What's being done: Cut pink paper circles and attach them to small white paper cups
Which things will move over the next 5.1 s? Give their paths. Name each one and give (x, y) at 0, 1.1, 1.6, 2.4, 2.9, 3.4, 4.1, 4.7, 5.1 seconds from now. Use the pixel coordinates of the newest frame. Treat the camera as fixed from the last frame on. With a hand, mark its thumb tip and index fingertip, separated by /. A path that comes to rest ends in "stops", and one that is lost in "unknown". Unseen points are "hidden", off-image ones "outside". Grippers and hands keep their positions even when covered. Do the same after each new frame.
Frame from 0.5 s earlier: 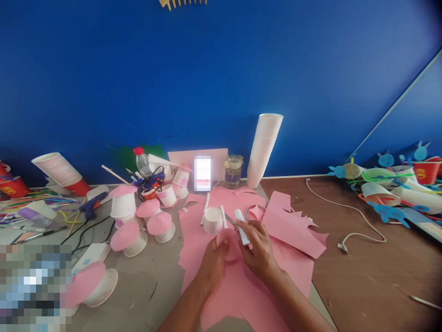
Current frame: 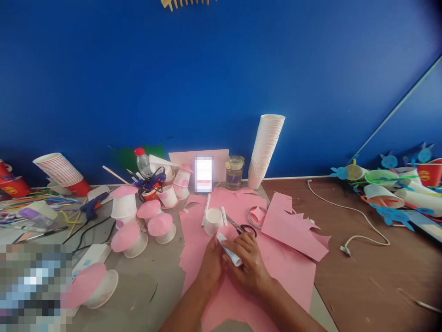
pink paper circle (shallow cone): (227, 236) (228, 240) (229, 241) (225, 236) (234, 242) (234, 251) (229, 250) (228, 253) (234, 250)
white and blue glue tube: (230, 251) (248, 232) (244, 234) (264, 223) (251, 227) (245, 232) (237, 247) (236, 250) (255, 233)
left hand: (230, 240)/(230, 242) (226, 235)/(227, 224) (225, 235)/(227, 225) (220, 232)/(225, 224) (234, 242)/(233, 224) (238, 251)/(239, 233) (235, 244)/(240, 239) (235, 245)/(238, 238) (235, 250)/(237, 237)
right hand: (227, 252)/(221, 245) (242, 234)/(238, 227) (241, 233)/(237, 227) (256, 224)/(256, 214) (245, 229)/(244, 218) (244, 235)/(236, 226) (233, 247)/(228, 242) (233, 249)/(228, 245) (247, 233)/(243, 228)

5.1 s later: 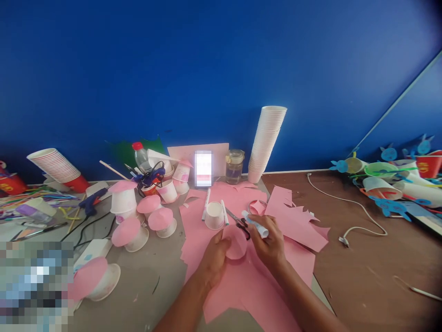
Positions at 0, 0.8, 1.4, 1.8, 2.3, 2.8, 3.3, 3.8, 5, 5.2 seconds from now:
pink paper circle (shallow cone): (235, 243) (232, 238) (236, 234) (234, 246) (230, 244) (233, 243) (231, 244) (229, 244) (227, 234) (228, 234)
white and blue glue tube: (256, 225) (254, 220) (251, 220) (244, 227) (240, 241) (246, 227) (239, 236) (239, 237) (242, 235) (260, 219)
left hand: (236, 242)/(238, 230) (231, 233)/(231, 219) (243, 241)/(240, 218) (237, 236)/(243, 230) (233, 234)/(240, 234) (233, 241)/(239, 233) (234, 237)/(240, 230) (233, 236)/(238, 228) (227, 230)/(230, 223) (224, 229)/(225, 221)
right hand: (248, 226)/(244, 221) (248, 223)/(249, 210) (248, 224)/(246, 211) (243, 231)/(236, 218) (237, 242)/(231, 237) (243, 228)/(239, 222) (234, 232)/(230, 228) (234, 234)/(230, 231) (238, 230)/(234, 227) (252, 218)/(251, 214)

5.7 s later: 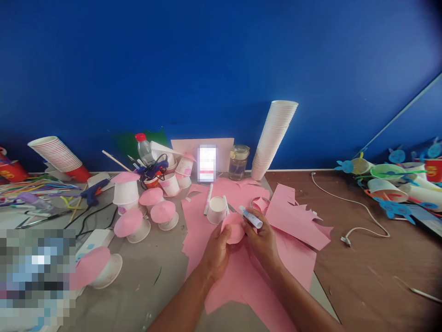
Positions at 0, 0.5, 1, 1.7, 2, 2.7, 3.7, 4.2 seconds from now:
white and blue glue tube: (251, 218) (254, 217) (254, 231) (247, 234) (246, 228) (259, 225) (248, 230) (261, 211)
left hand: (232, 225)/(238, 216) (241, 232)/(239, 215) (234, 227)/(241, 226) (234, 227)/(240, 226) (234, 228)/(238, 226) (231, 226)/(233, 221) (231, 223)/(235, 217) (227, 224)/(228, 218)
right hand: (244, 221)/(245, 210) (248, 221)/(246, 210) (247, 231)/(243, 223) (243, 232)/(237, 229) (242, 226)/(237, 222) (253, 223)/(248, 219) (243, 226)/(238, 224) (271, 208)/(263, 207)

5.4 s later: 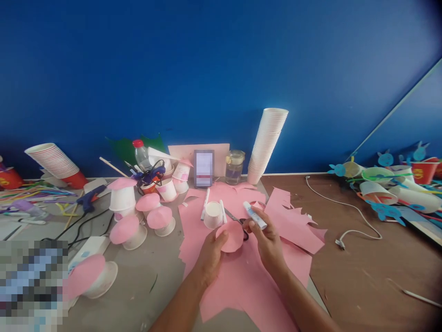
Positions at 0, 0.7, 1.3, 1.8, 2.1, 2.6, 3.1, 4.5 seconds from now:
pink paper circle (shallow cone): (231, 237) (227, 239) (205, 224) (203, 221) (199, 223) (206, 216) (211, 215) (203, 215)
white and blue glue tube: (256, 217) (269, 212) (259, 190) (211, 211) (206, 220) (208, 204) (216, 200) (202, 208)
left hand: (229, 230)/(236, 226) (236, 240)/(237, 236) (212, 225)/(206, 216) (215, 227)/(209, 216) unknown
right hand: (253, 221)/(252, 208) (258, 216)/(265, 203) (251, 197)/(253, 183) (216, 220)/(200, 212) (209, 229)/(195, 220) (210, 221)/(200, 203) (211, 205)/(209, 192) (202, 216)/(196, 205)

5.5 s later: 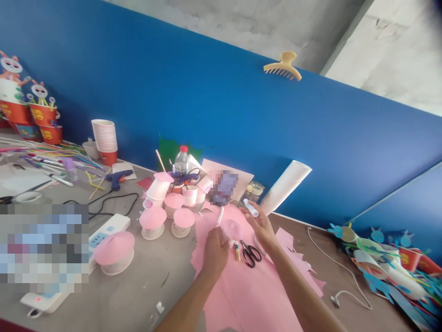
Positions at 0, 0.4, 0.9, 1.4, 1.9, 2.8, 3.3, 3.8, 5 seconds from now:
white and blue glue tube: (251, 208) (254, 220) (243, 223) (240, 224) (235, 213) (208, 224) (211, 227) stops
left hand: (226, 240)/(221, 227) (224, 229)/(223, 229) (226, 226)/(224, 234) (227, 228)/(224, 233) (218, 223)/(225, 230) (215, 221)/(215, 232) (215, 222)/(216, 232) (215, 223)/(215, 232) (218, 224)/(219, 232)
right hand: (247, 213)/(248, 200) (248, 225)/(250, 211) (236, 231)/(240, 214) (234, 235)/(237, 217) (240, 230)/(232, 216) (219, 182)/(236, 185) (217, 182)/(238, 183) (218, 183)/(238, 183) (235, 195)/(231, 183)

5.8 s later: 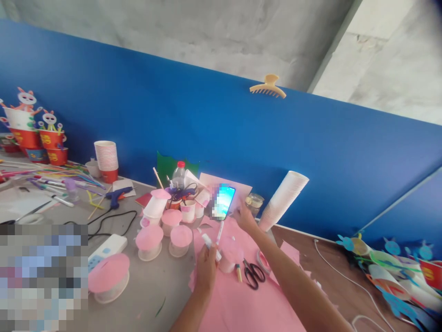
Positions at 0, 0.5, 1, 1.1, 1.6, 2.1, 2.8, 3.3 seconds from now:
right hand: (237, 208)/(237, 195) (262, 245)/(260, 238) (239, 243)/(238, 230) (234, 246)/(232, 232) (228, 252)/(225, 246) (226, 253)/(225, 241) (231, 254)/(227, 237) (232, 253)/(233, 232)

